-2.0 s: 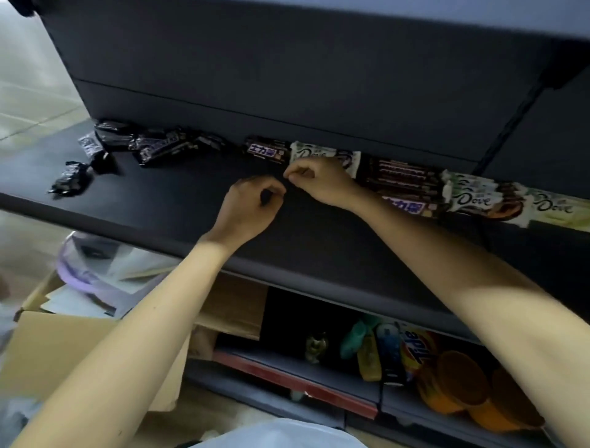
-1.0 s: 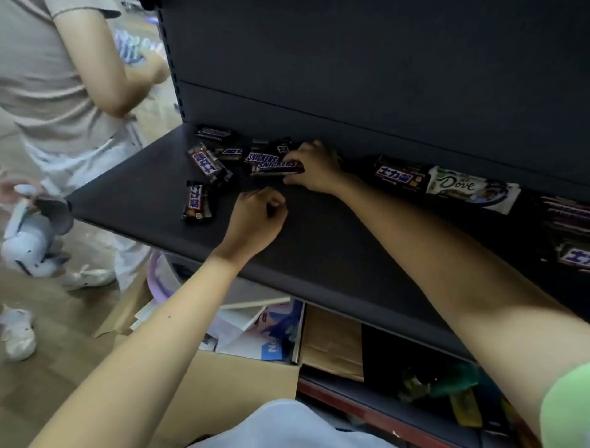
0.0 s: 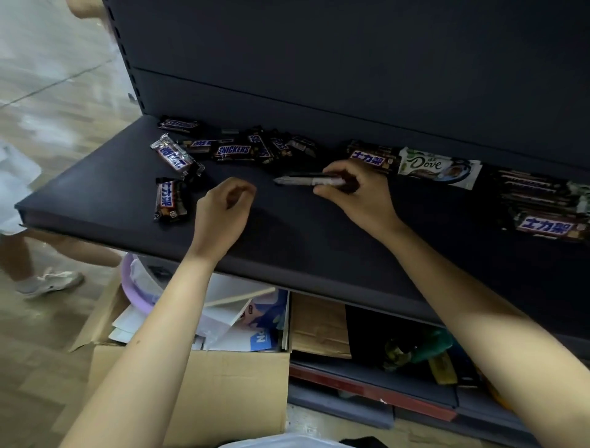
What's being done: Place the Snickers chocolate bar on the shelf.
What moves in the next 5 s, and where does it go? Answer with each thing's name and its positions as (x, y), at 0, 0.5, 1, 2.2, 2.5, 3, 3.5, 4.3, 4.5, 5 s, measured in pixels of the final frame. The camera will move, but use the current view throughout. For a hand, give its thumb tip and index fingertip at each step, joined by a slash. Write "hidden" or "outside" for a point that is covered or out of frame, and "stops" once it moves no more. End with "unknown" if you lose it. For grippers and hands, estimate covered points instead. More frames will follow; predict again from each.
long Snickers bar: (312, 180) (295, 180) (324, 214) (376, 165) stops
small Snickers bar: (302, 145) (302, 145) (302, 145) (302, 145) (302, 145) (302, 145) (302, 145) (296, 144) (297, 140) (302, 159)
left hand: (249, 187)/(258, 187) (247, 178)/(258, 184) (308, 214)/(303, 202) (303, 204)/(309, 204) (304, 205)/(311, 204) (302, 204)/(311, 204) (303, 204)/(312, 205) (272, 205)/(277, 208) stops
right hand: (316, 185)/(323, 172) (307, 165)/(310, 173) (322, 193)/(316, 180) (368, 165)/(373, 142) (366, 171)/(371, 149) (369, 169)/(373, 150) (361, 166)/(365, 149) (294, 151)/(302, 134) (299, 137)/(303, 134) (307, 156)/(299, 151)

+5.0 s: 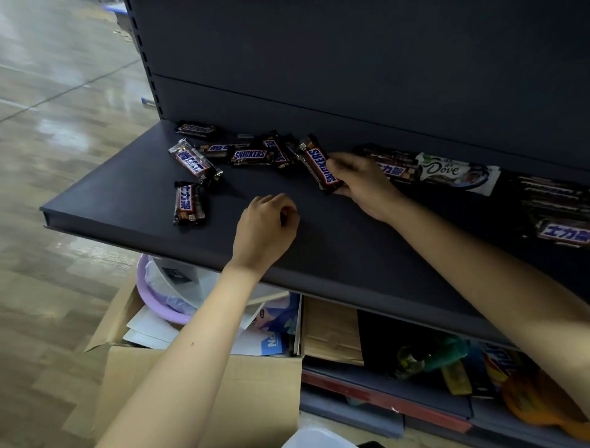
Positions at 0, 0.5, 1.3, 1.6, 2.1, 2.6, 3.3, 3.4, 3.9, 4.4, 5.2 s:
small Snickers bar: (319, 164) (362, 191) (387, 205) (402, 211) (405, 221) (410, 228) (411, 224) (411, 221) (508, 239) (539, 258) (347, 155)
left hand: (287, 210)/(292, 210) (288, 211)/(294, 209) (288, 210)/(294, 210) (289, 210)/(295, 210) (293, 212)/(297, 213) (357, 228)/(361, 226) (357, 232)/(356, 226) (355, 231)/(357, 227) (422, 239)/(430, 237) (440, 242)/(449, 242) (308, 206)/(311, 209)
right hand: (325, 162)/(316, 156) (367, 165)/(334, 185) (379, 188)/(374, 191) (389, 219)/(395, 177) (393, 217)/(391, 204) (404, 215)/(395, 199) (396, 219)/(390, 194) (397, 215)/(390, 192) (478, 233)/(474, 206) (507, 250)/(502, 223) (347, 154)/(343, 142)

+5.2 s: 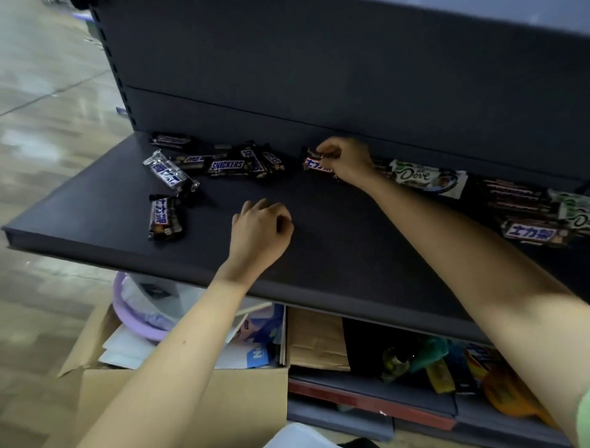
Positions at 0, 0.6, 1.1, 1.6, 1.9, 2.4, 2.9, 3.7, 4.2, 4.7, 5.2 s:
small Snickers bar: (273, 160) (273, 160) (273, 160) (273, 160) (272, 160) (278, 158) (326, 193) (321, 214) (313, 213) (310, 214) (323, 188)
left hand: (285, 215)/(288, 217) (287, 213)/(290, 215) (287, 214)/(290, 215) (286, 214)/(290, 216) (284, 215)/(289, 218) (284, 215)/(289, 216) (288, 224)/(293, 225) (313, 204)/(311, 195) (320, 220)/(315, 199) (312, 225)/(308, 195) (276, 219)/(275, 194)
right hand: (322, 162)/(317, 150) (308, 161)/(310, 147) (309, 160)/(307, 141) (308, 160)/(306, 155) (261, 163)/(270, 154) (282, 170)/(283, 164) (342, 207)/(341, 199) (344, 231)/(338, 245) (338, 231)/(328, 239) (324, 226)/(326, 196) (326, 195)/(332, 174)

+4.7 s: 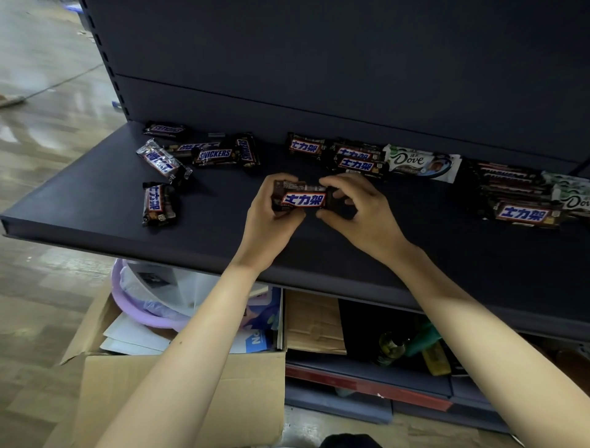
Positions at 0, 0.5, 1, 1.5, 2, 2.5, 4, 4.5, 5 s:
small Snickers bar: (302, 198) (317, 173) (305, 155) stops
long Snickers bar: (246, 151) (246, 151) (246, 151) (246, 151) (244, 146) (269, 156) (303, 201) (336, 183) (360, 167)
left hand: (305, 209)/(301, 178) (270, 204)/(268, 180) (266, 205)/(265, 196) (260, 206)/(264, 205) (257, 201)/(263, 206) (257, 202)/(258, 199) (308, 217)/(311, 185) (302, 226)/(303, 195) (277, 217)/(275, 205)
right hand: (317, 210)/(319, 180) (320, 181)/(326, 159) (307, 160)/(309, 139) (299, 157)/(301, 130) (238, 162)/(248, 148) (279, 164)/(277, 148) (310, 217)/(313, 180) (337, 198)/(343, 165) (364, 180)/(365, 154)

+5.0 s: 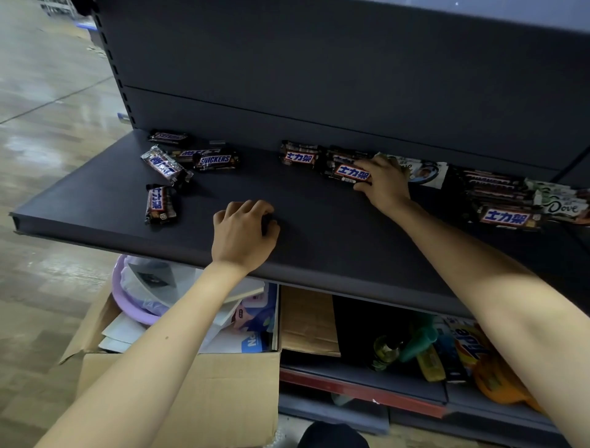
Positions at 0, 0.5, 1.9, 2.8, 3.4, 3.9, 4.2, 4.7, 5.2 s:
small Snickers bar: (216, 161) (216, 161) (216, 161) (216, 161) (219, 160) (269, 173) (289, 183) (301, 162) (301, 164)
left hand: (272, 217)/(270, 207) (270, 217)/(270, 216) (268, 218)/(269, 223) (239, 208)/(241, 212) (229, 207)/(233, 211) (231, 203)/(234, 197) (236, 206)/(241, 198) (246, 212)/(248, 211) (245, 212)/(246, 211)
right hand: (355, 185)/(357, 161) (345, 182)/(348, 166) (348, 175)/(349, 157) (262, 179)/(259, 163) (215, 162)/(227, 175) (275, 161)/(268, 178) (296, 183)/(290, 184) (305, 154)/(304, 152) (306, 153)/(303, 151)

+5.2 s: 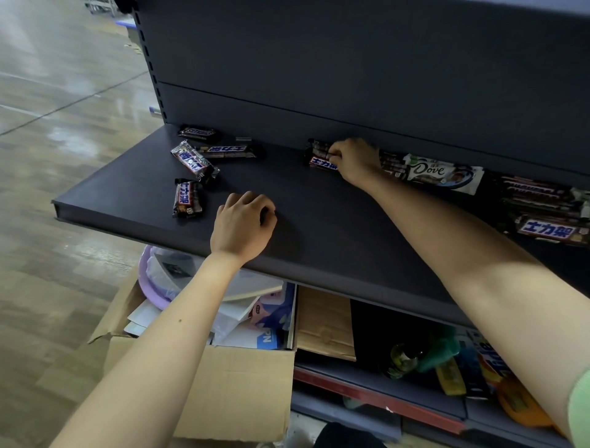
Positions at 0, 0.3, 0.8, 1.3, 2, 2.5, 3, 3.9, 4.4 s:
long Snickers bar: (227, 149) (227, 149) (227, 149) (227, 149) (222, 156) (280, 193) (295, 215) (260, 184) (227, 221)
left hand: (269, 210)/(270, 209) (268, 209)/(269, 210) (264, 207)/(267, 210) (263, 209)/(264, 212) (257, 207)/(261, 212) (238, 204)/(241, 196) (246, 208)/(257, 201) (249, 185)/(250, 186) (241, 239)/(233, 228)
right hand: (332, 153)/(329, 151) (334, 162)/(330, 146) (333, 160)/(332, 148) (252, 161)/(252, 144) (237, 158)/(246, 154) (281, 207)/(292, 184) (327, 227)/(290, 192) (304, 193)/(337, 150) (310, 234)/(329, 196)

